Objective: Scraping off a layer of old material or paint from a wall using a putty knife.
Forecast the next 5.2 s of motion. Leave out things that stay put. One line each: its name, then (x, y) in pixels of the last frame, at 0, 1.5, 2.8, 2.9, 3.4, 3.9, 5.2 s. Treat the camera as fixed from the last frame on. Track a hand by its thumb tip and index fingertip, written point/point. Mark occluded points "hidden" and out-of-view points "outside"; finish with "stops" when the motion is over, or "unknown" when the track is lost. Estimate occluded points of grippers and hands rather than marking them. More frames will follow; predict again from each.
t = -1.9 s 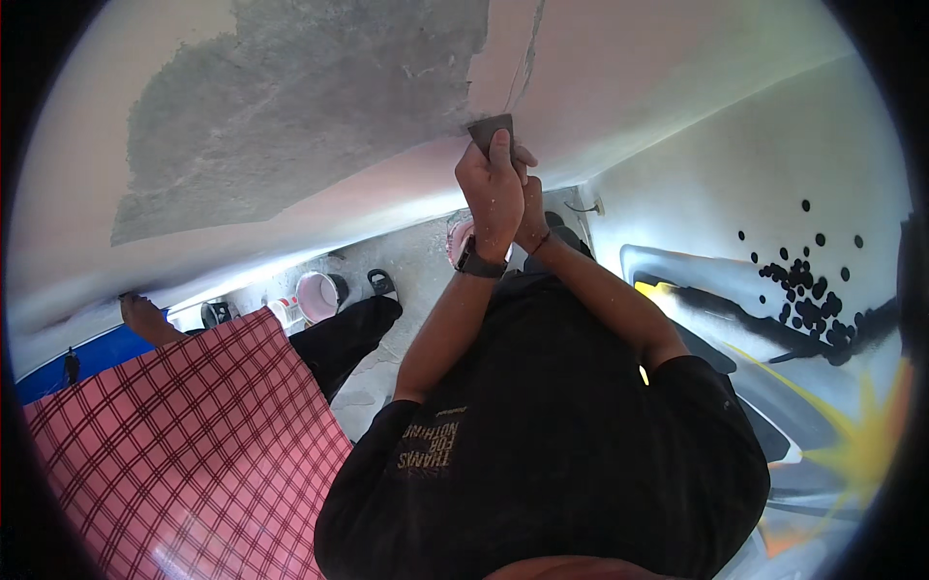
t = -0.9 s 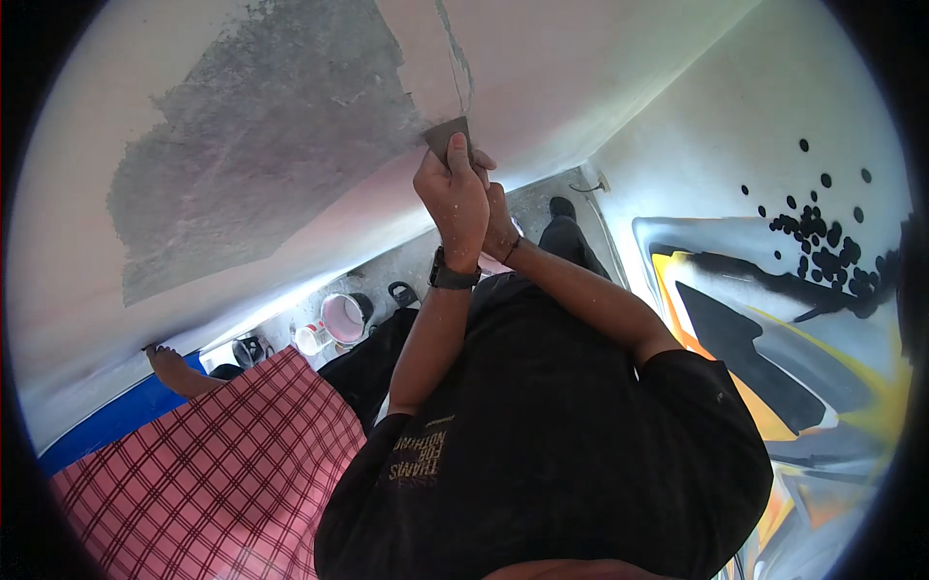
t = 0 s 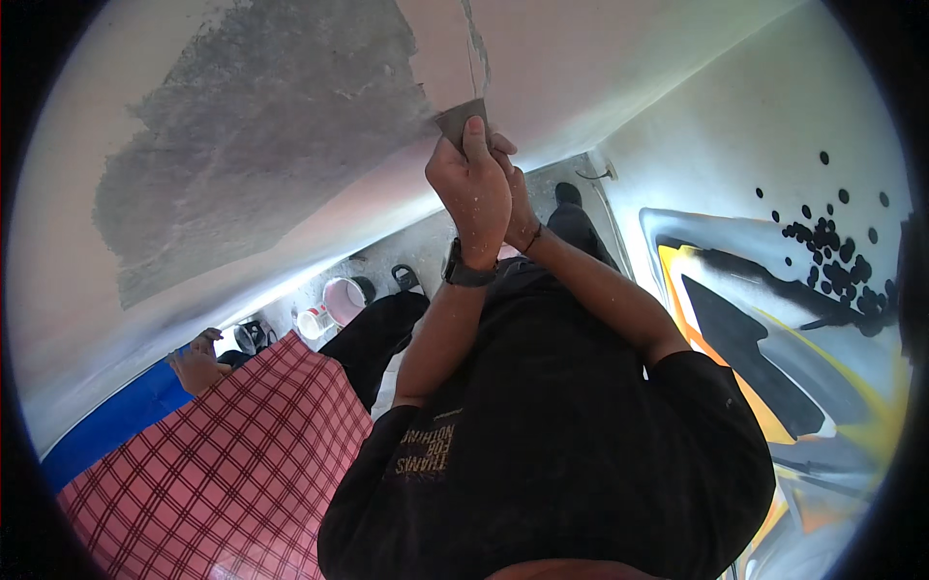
metal putty knife: (463, 125) (458, 126) (474, 147) (472, 148) (465, 145) (460, 136) (476, 134)
left hand: (471, 121)/(496, 144) (469, 128)/(479, 136) (481, 144)/(504, 158) (480, 143)/(502, 157) (473, 138)/(494, 155) (465, 130)/(486, 148) (485, 131)/(506, 150)
right hand: (461, 197)/(468, 183) (453, 199)/(465, 202) (480, 204)/(485, 204) (479, 204)/(485, 203) (467, 205)/(473, 199) (463, 200)/(466, 190) (474, 206)/(476, 176)

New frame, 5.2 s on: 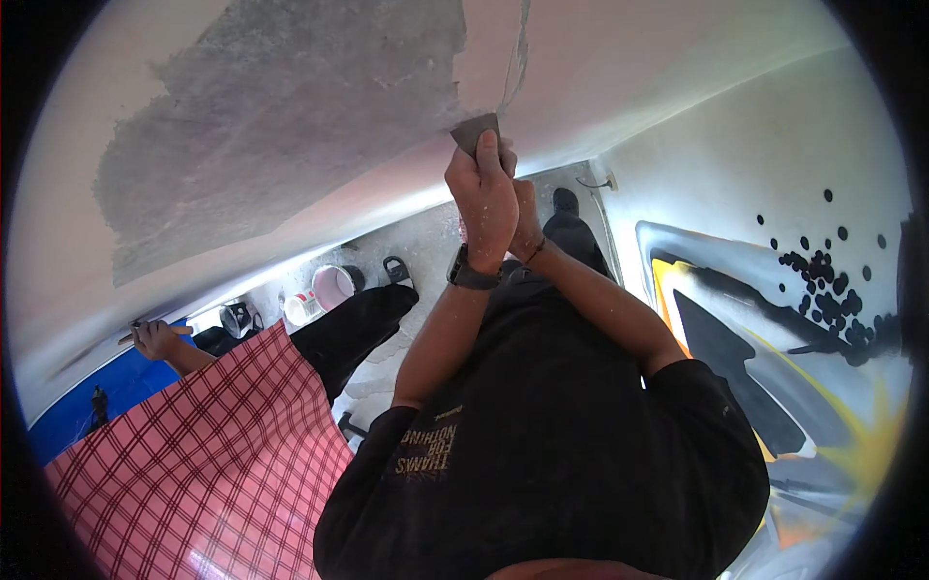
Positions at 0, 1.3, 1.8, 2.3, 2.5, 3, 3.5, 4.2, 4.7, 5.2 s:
metal putty knife: (478, 135) (474, 140) (468, 137) (452, 138) stops
left hand: (488, 134)/(508, 154) (484, 137)/(503, 158) (473, 138)/(491, 162) (459, 139)/(478, 161) (459, 139)/(479, 160) (456, 139)/(474, 161) (454, 138)/(470, 161) (443, 134)/(465, 160) (447, 138)/(471, 161) (459, 140)/(481, 164)
right hand: (469, 207)/(474, 177) (460, 213)/(468, 180) (453, 212)/(465, 185) (445, 213)/(453, 193) (450, 205)/(452, 193) (448, 202)/(455, 190) (447, 205)/(455, 192) (438, 211)/(444, 195) (438, 203)/(444, 190) (450, 215)/(457, 202)

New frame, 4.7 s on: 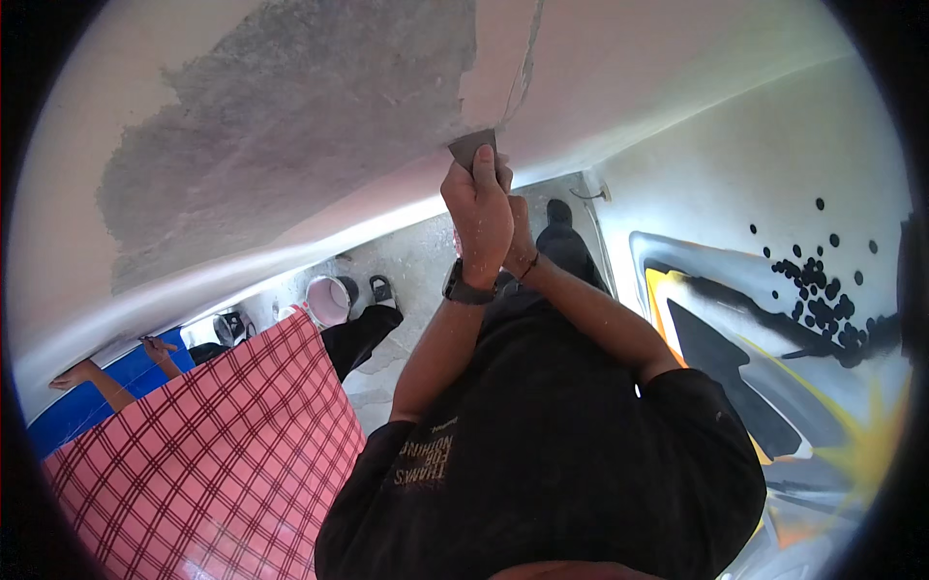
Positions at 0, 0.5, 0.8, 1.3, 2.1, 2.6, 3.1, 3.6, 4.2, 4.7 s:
metal putty knife: (475, 148) (478, 151) (492, 148) (498, 146) (495, 143) (500, 134) (515, 118) (523, 129) stops
left hand: (482, 148)/(502, 171) (494, 150)/(512, 174) (506, 144)/(523, 168) (515, 143)/(531, 168) (506, 139)/(529, 161) (514, 130)/(535, 157) (533, 120)/(552, 152) (540, 125)/(560, 154) (543, 129)/(567, 136) (548, 138)/(569, 146)
right hand: (459, 211)/(464, 198) (470, 223)/(477, 210) (482, 220)/(483, 208) (490, 218)/(498, 197) (491, 214)/(498, 189) (493, 214)/(501, 183) (503, 207)/(508, 176) (513, 208)/(519, 184) (529, 191)/(531, 194) (528, 194)/(540, 202)

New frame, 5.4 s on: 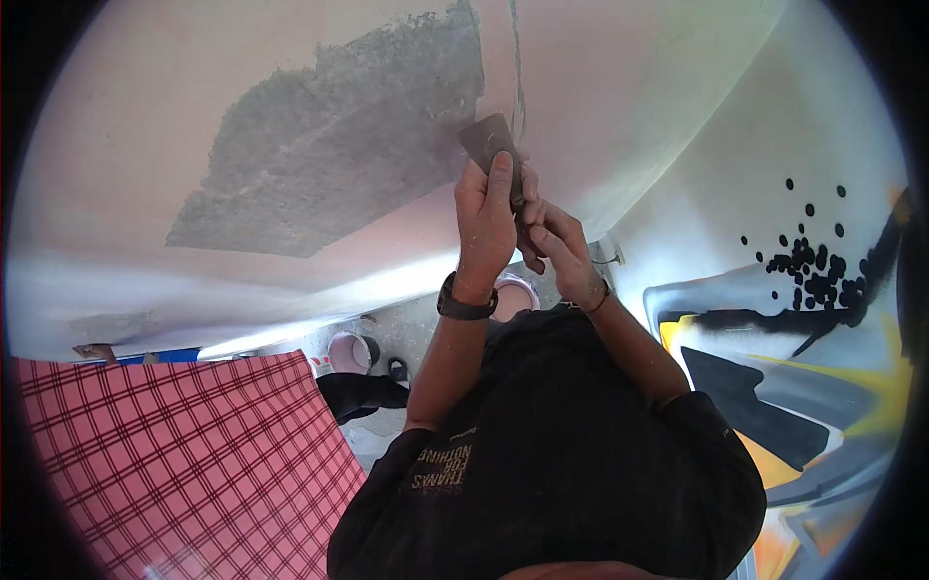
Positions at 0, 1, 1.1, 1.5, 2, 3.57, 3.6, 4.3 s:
metal putty knife: (492, 148) (497, 175) (497, 176) (496, 174) (487, 178) (505, 181) stops
left hand: (504, 156)/(525, 164) (507, 181)/(520, 191) (508, 181)/(519, 193) (505, 180)/(515, 194) (496, 182)/(509, 195) (515, 185)/(524, 198) stops
right hand: (525, 235)/(523, 226) (496, 239)/(495, 237) (496, 241)/(494, 238) (494, 239)/(493, 236) (486, 248)/(488, 243) (499, 251)/(500, 248) (499, 251)/(500, 248) (489, 254)/(493, 250)

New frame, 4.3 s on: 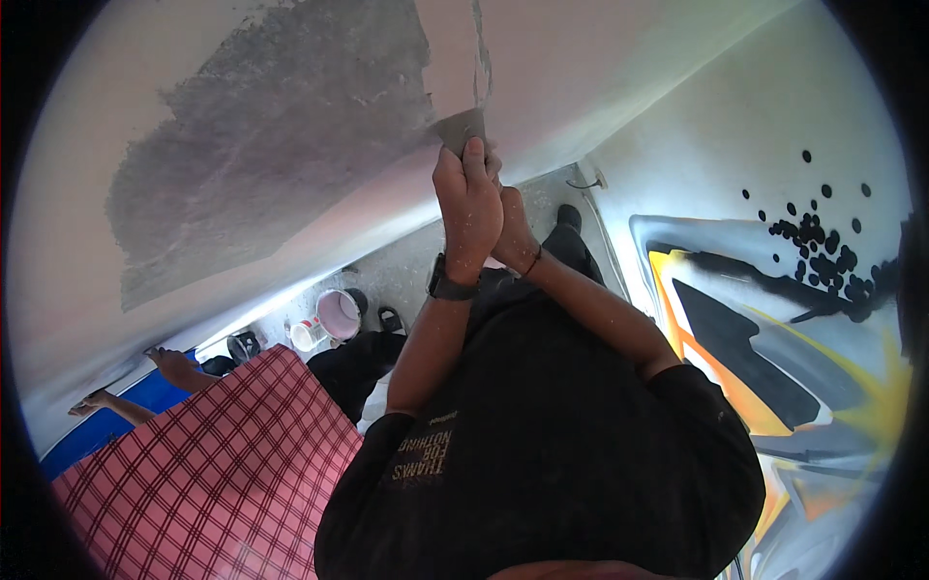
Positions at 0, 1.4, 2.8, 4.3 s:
metal putty knife: (462, 132) (465, 132) (464, 126) (538, 124)
left hand: (476, 139)/(492, 153) (480, 136)/(495, 152) (477, 134)/(493, 148) (528, 155)/(515, 157)
right hand: (461, 213)/(465, 207) (469, 212)/(474, 203) (466, 211)/(473, 204) (468, 213)/(476, 183)

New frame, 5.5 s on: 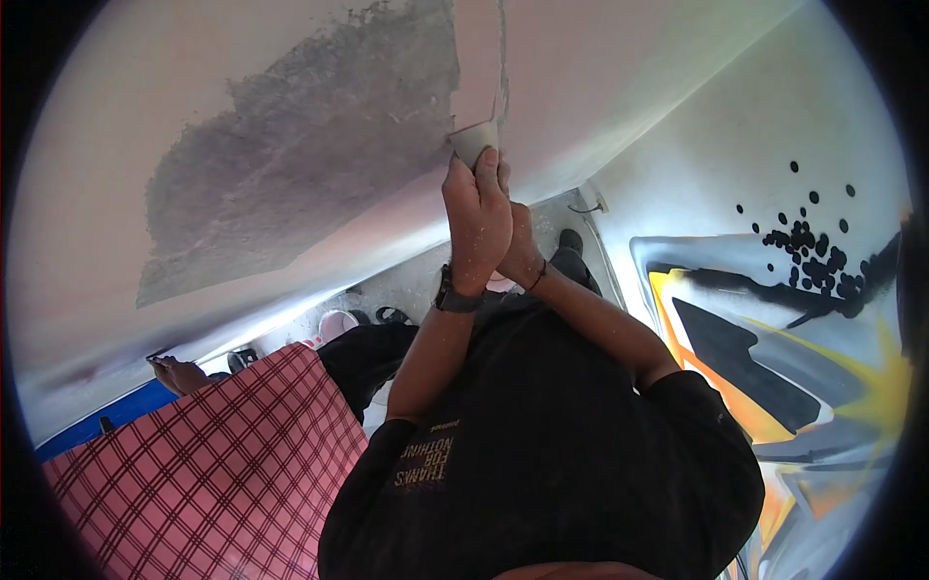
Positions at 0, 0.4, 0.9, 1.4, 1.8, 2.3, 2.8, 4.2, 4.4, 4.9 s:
left hand: (490, 151)/(497, 170) (487, 147)/(494, 171) (493, 151)/(502, 171) (499, 147)/(510, 168) (491, 149)/(503, 170) (493, 147)/(502, 168) (501, 143)/(513, 164) (505, 136)/(519, 155) (505, 135)/(520, 154) (503, 144)/(516, 160)
right hand: (463, 220)/(466, 184) (461, 224)/(475, 172) (465, 234)/(488, 168) (473, 220)/(475, 206) (467, 227)/(470, 211) (466, 232)/(467, 205) (474, 223)/(477, 199) (484, 215)/(485, 198) (488, 213)/(490, 200) (479, 226)/(484, 217)

